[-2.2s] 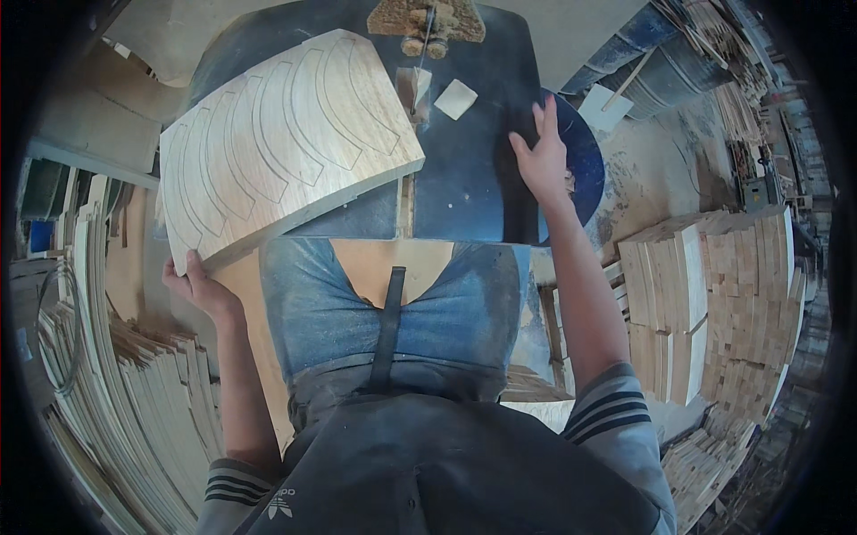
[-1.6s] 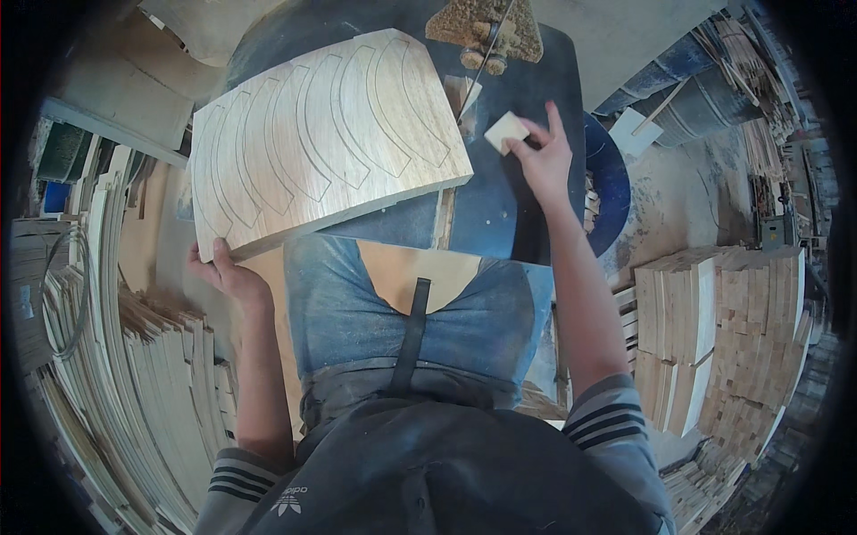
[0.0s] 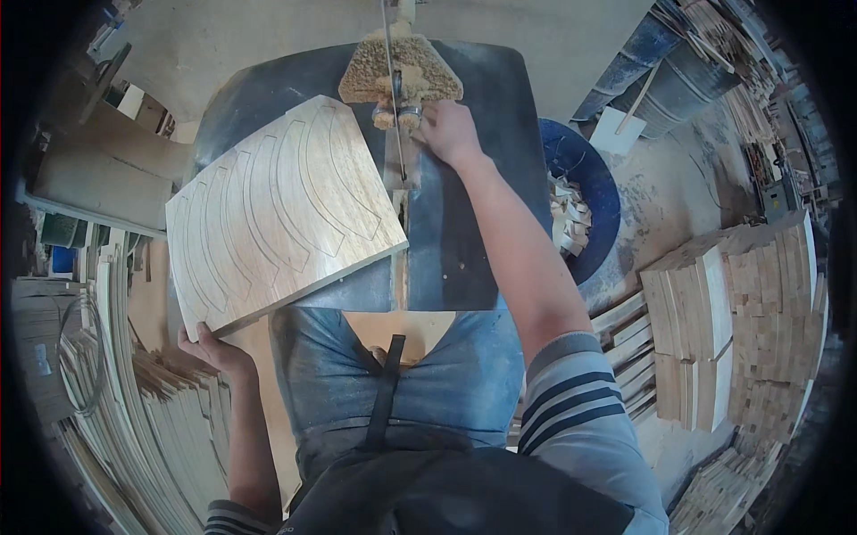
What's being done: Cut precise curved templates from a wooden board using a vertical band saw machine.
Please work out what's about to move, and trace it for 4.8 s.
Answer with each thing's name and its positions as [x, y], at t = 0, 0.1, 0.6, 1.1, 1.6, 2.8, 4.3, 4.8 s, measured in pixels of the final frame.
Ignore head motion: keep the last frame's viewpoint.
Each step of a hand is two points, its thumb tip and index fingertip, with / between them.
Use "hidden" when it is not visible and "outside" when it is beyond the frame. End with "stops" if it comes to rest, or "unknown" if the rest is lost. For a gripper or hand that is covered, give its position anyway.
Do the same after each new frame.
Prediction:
wooden board with curved outlines: [284, 214] [289, 209] [286, 211] [281, 211] [281, 209] [294, 230] [289, 260] [299, 266]
left hand: [198, 325]/[187, 320] [199, 323]/[188, 317] [195, 318]/[185, 313] [183, 304]/[175, 295] [185, 298]/[177, 290] [224, 325]/[236, 312] [215, 353]/[233, 335] [236, 365]/[247, 340]
right hand: [416, 124]/[425, 106] [437, 106]/[455, 72] [547, 104]/[574, 84] [489, 130]/[492, 90] [487, 189]/[497, 150] [499, 269]/[518, 231] [468, 344]/[485, 296] [418, 329]/[421, 299]

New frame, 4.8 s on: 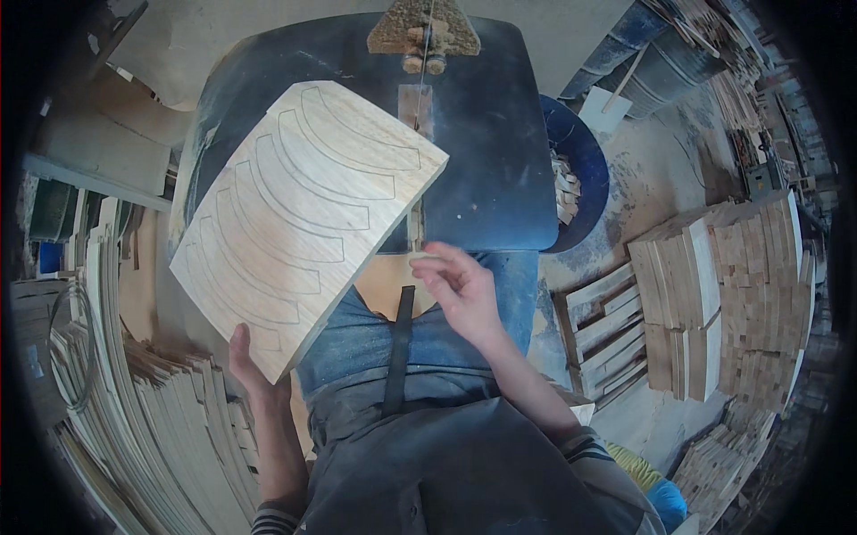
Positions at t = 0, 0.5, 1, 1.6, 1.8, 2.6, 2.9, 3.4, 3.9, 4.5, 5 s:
wooden board with curved outlines: [303, 221] [298, 191] [294, 186] [294, 182] [295, 182] [294, 178] [294, 178] [295, 175] [296, 173] [298, 169] [296, 164]
left hand: [239, 326]/[247, 304] [242, 293]/[251, 270] [237, 284]/[245, 261] [236, 278]/[242, 256] [236, 278]/[242, 254] [236, 275]/[246, 251] [238, 273]/[248, 252] [240, 272]/[249, 250] [242, 268]/[248, 246] [243, 264]/[254, 244] [242, 257]/[251, 238]
right hand: [428, 273]/[430, 243] [362, 239]/[419, 195] [337, 257]/[392, 205] [343, 253]/[393, 202] [341, 251]/[391, 202] [340, 253]/[393, 200] [411, 220]/[450, 178] [530, 194]/[560, 170] [537, 194]/[566, 172] stops

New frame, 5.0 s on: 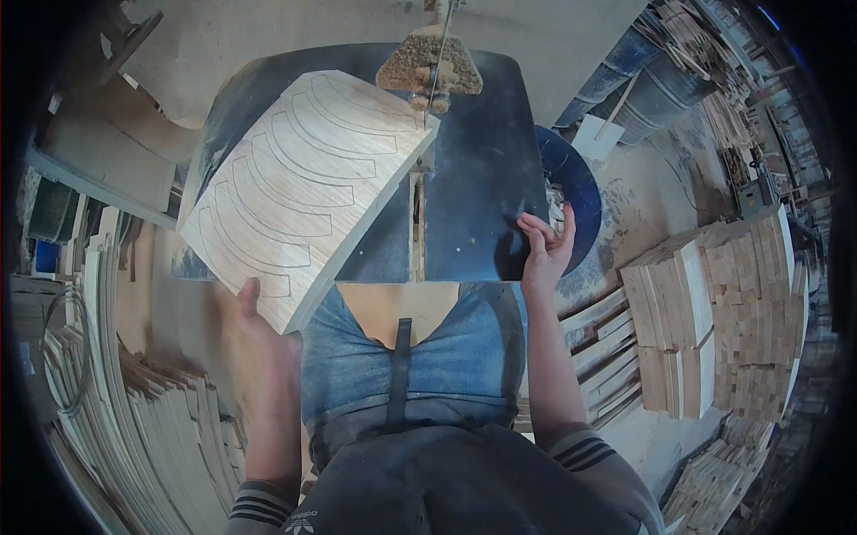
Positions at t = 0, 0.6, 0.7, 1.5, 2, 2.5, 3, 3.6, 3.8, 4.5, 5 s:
wooden board with curved outlines: [304, 191] [307, 190] [307, 191] [281, 240] [283, 244] [281, 242] [280, 241] [343, 277] stops
small triangular wood offcut: hidden [434, 122] [434, 122] [477, 121] [475, 154] hidden hidden hidden hidden hidden hidden
left hand: [249, 280]/[257, 261] [256, 279]/[264, 259] [261, 281]/[265, 262] [200, 327]/[213, 308] [195, 328]/[210, 311] [195, 318]/[213, 309] [197, 312]/[209, 302] [244, 345]/[253, 327] [244, 349]/[247, 326] [244, 342]/[241, 315] [237, 344]/[253, 323]
right hand: [534, 227]/[564, 205] [536, 226]/[576, 208] [536, 226]/[575, 208] [466, 131]/[500, 105] [493, 150]/[515, 115] [412, 241]/[441, 192] [411, 254]/[423, 207] [487, 261]/[479, 220] [483, 259]/[477, 219] [471, 252]/[477, 209] [483, 269]/[489, 224]

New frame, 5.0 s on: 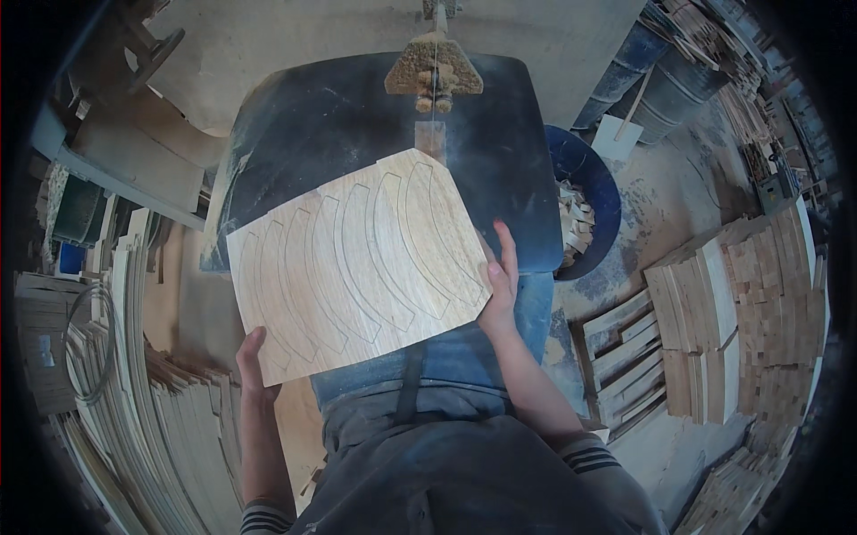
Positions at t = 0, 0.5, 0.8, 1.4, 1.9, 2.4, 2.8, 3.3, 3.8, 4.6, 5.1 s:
wooden board with curved outlines: [358, 266] [370, 258] [373, 256] [374, 253] [375, 252] [375, 252] [375, 250] [373, 248] [373, 244] [370, 236] [366, 229]
left hand: [259, 330]/[276, 313] [286, 338]/[297, 322] [290, 334]/[301, 318] [289, 331]/[301, 315] [287, 329]/[300, 313] [288, 329]/[300, 313] [285, 326]/[299, 312] [283, 324]/[296, 310] [282, 319]/[295, 303] [274, 305]/[287, 288] [269, 294]/[283, 279]
right hand: [492, 258]/[500, 218] [504, 220]/[513, 185] [507, 215]/[514, 181] [508, 210]/[516, 178] [508, 209]/[516, 177] [514, 205]/[516, 177] [511, 205]/[516, 176] [515, 201]/[512, 176] [511, 201]/[510, 175] [506, 194]/[507, 170] [506, 192]/[502, 169]

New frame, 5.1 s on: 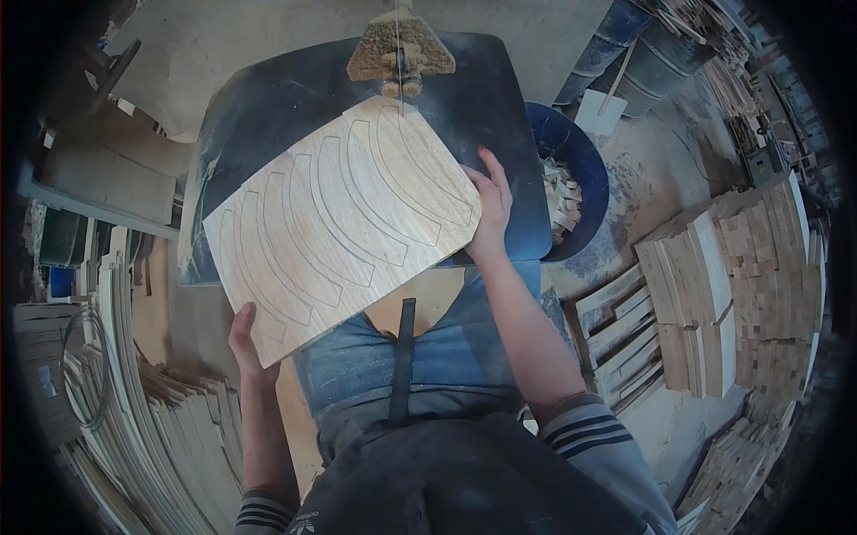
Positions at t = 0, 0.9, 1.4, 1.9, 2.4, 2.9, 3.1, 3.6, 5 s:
wooden board with curved outlines: [339, 227] [335, 214] [335, 207] [337, 207] [335, 207] [334, 206] [332, 202] [329, 194] [324, 170]
left hand: [247, 305]/[261, 286] [235, 280]/[251, 266] [233, 274]/[251, 260] [251, 313]/[246, 301] [369, 246]/[413, 265] [361, 243]/[382, 251] [355, 239]/[379, 248] [349, 229]/[374, 239] [329, 201]/[350, 211]
right hand: [486, 177]/[481, 151] [476, 173]/[450, 170] [471, 168]/[467, 150] [436, 152]/[453, 123] [438, 152]/[448, 120] [435, 154]/[448, 119] [432, 154]/[448, 121] [428, 140]/[446, 118] [424, 121]/[443, 105]

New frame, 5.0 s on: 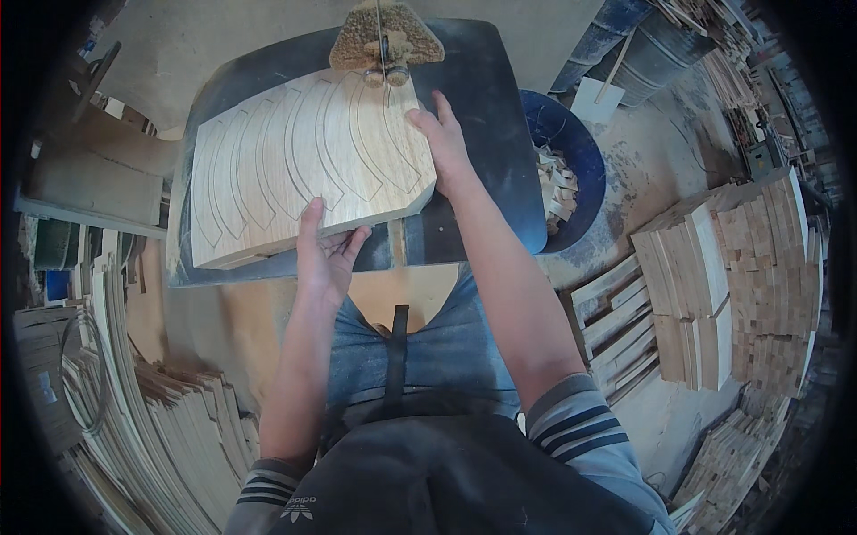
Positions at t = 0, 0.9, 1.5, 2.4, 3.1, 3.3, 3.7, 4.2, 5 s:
wooden board with curved outlines: [309, 166] [307, 152] [306, 143] [302, 130] [302, 118] [301, 116] [304, 107] [305, 102] [312, 89]
left hand: [314, 199]/[337, 207] [305, 183]/[337, 198] [306, 172]/[329, 190] [301, 155]/[324, 176] [300, 141]/[316, 166] [299, 140]/[316, 163] [299, 129]/[314, 156] [299, 120]/[314, 148] [299, 107]/[315, 134]
right hand: [412, 112]/[433, 95] [408, 108]/[432, 92] [409, 101]/[429, 85] [409, 94]/[432, 81] [408, 90]/[434, 78] unknown

